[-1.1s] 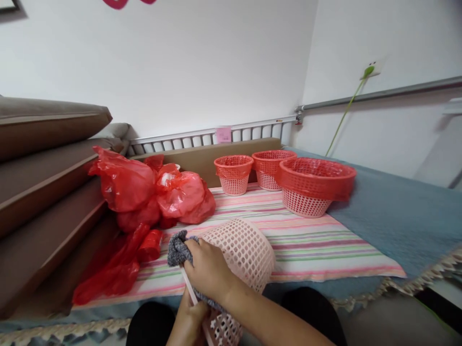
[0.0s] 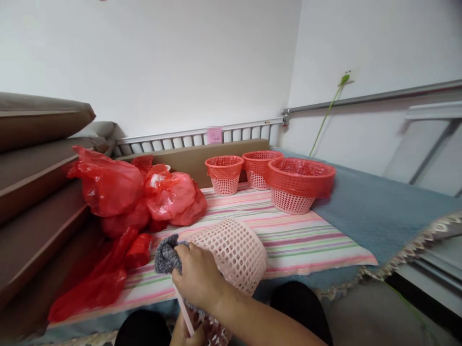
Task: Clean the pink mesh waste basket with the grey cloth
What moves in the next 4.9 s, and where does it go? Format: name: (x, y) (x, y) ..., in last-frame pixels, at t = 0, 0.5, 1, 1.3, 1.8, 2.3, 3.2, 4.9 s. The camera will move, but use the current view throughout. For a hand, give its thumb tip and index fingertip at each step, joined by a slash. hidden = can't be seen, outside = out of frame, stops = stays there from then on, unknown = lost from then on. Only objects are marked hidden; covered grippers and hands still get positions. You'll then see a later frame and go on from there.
pink mesh waste basket: (224, 264) (220, 272) (218, 278) (230, 267) (222, 279) (212, 270) (220, 258) (214, 270)
grey cloth: (167, 256) (246, 221) (228, 225) (178, 243) (246, 235) (240, 233) (183, 263) (249, 234)
left hand: (209, 312)/(207, 294) (220, 315)/(214, 288) (204, 277)/(192, 257) (205, 288)/(190, 262) (206, 296)/(193, 274) (209, 301)/(201, 270) (213, 307)/(211, 294) (224, 316)/(214, 278)
right hand: (178, 267)/(177, 255) (251, 220)/(250, 216) (227, 228)/(232, 225) (184, 259)/(181, 244) (248, 225)/(244, 216) (242, 221)/(244, 210) (196, 264)/(188, 245) (249, 219)/(249, 211)

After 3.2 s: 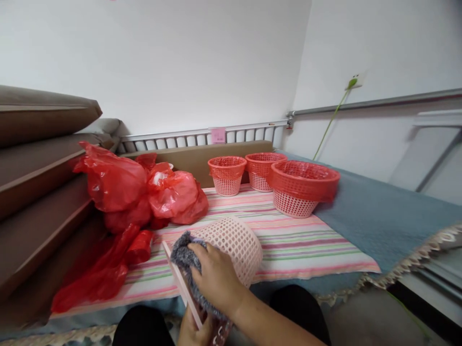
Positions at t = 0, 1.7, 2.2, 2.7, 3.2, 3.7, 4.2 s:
pink mesh waste basket: (222, 258) (215, 269) (213, 278) (213, 276) (211, 262) (205, 272) (222, 252)
grey cloth: (186, 261) (251, 235) (207, 252) (220, 243) (251, 237) (240, 249) (187, 254)
left hand: (214, 306)/(212, 293) (225, 315)/(215, 278) (209, 289)/(194, 263) (210, 305)/(202, 276) (209, 293)/(201, 252) (200, 278)/(189, 258) (197, 291)/(186, 268)
right hand: (198, 263)/(191, 243) (251, 221)/(252, 212) (211, 244)/(208, 230) (224, 233)/(220, 220) (249, 221)/(251, 210) (237, 232)/(238, 221) (197, 262)/(192, 241)

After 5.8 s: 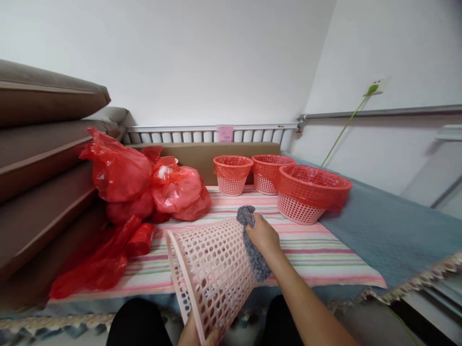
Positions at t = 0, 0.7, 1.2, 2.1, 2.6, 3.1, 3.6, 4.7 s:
pink mesh waste basket: (212, 271) (228, 263) (218, 273) (215, 275) (213, 271) (215, 272) stops
grey cloth: (250, 242) (179, 261) (262, 245) (247, 245) (251, 254) (186, 262) (253, 245) (254, 241)
left hand: (220, 317)/(211, 279) (203, 291)/(185, 263) (202, 296)/(197, 271) (205, 307)/(196, 276) (204, 294)/(192, 259) unknown
right hand: (250, 224)/(252, 216) (183, 270)/(180, 249) (258, 227)/(259, 220) (241, 230)/(241, 219) (249, 234)/(248, 222) (192, 279)/(189, 252) (255, 228)/(256, 219) (251, 226)/(251, 217)

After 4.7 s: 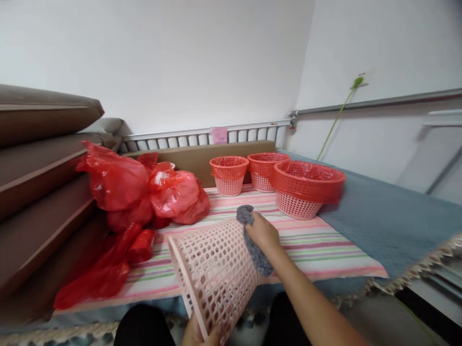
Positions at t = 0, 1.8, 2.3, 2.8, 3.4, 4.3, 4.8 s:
pink mesh waste basket: (215, 273) (209, 270) stops
grey cloth: (250, 240) (238, 247) (176, 258) (244, 238) (199, 256) (243, 242) (187, 258)
left hand: (224, 320)/(218, 290) (211, 305)/(208, 276) unknown
right hand: (247, 225)/(247, 217) (237, 229)/(240, 219) (181, 276)/(178, 252) (246, 222)/(247, 216) (204, 250)/(202, 236) (240, 225)/(242, 218) (191, 263)/(188, 244)

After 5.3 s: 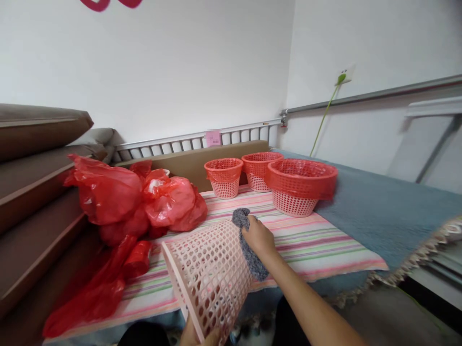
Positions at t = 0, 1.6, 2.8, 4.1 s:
grey cloth: (246, 244) (255, 249) (254, 249) (249, 244)
left hand: (215, 312)/(201, 278) (201, 303)/(185, 270) (202, 314)/(194, 283) (205, 307)/(187, 274)
right hand: (245, 227)/(248, 219) (252, 230)/(253, 223) (254, 229)/(256, 220) (247, 226)/(249, 218)

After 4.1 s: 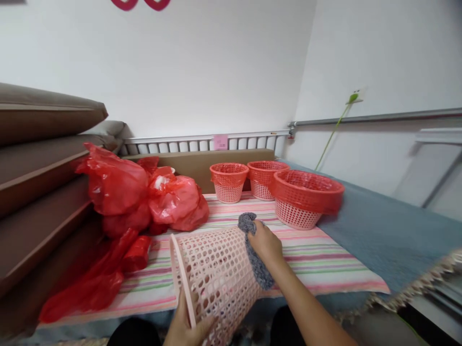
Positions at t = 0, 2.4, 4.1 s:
pink mesh waste basket: (217, 279) (222, 286) (227, 290)
grey cloth: (253, 250) (262, 259) (264, 264)
left hand: (211, 307)/(190, 273) (210, 336)/(202, 292) (209, 329)/(199, 288)
right hand: (252, 232)/(254, 224) (258, 239)/(258, 229) (260, 240)/(262, 232)

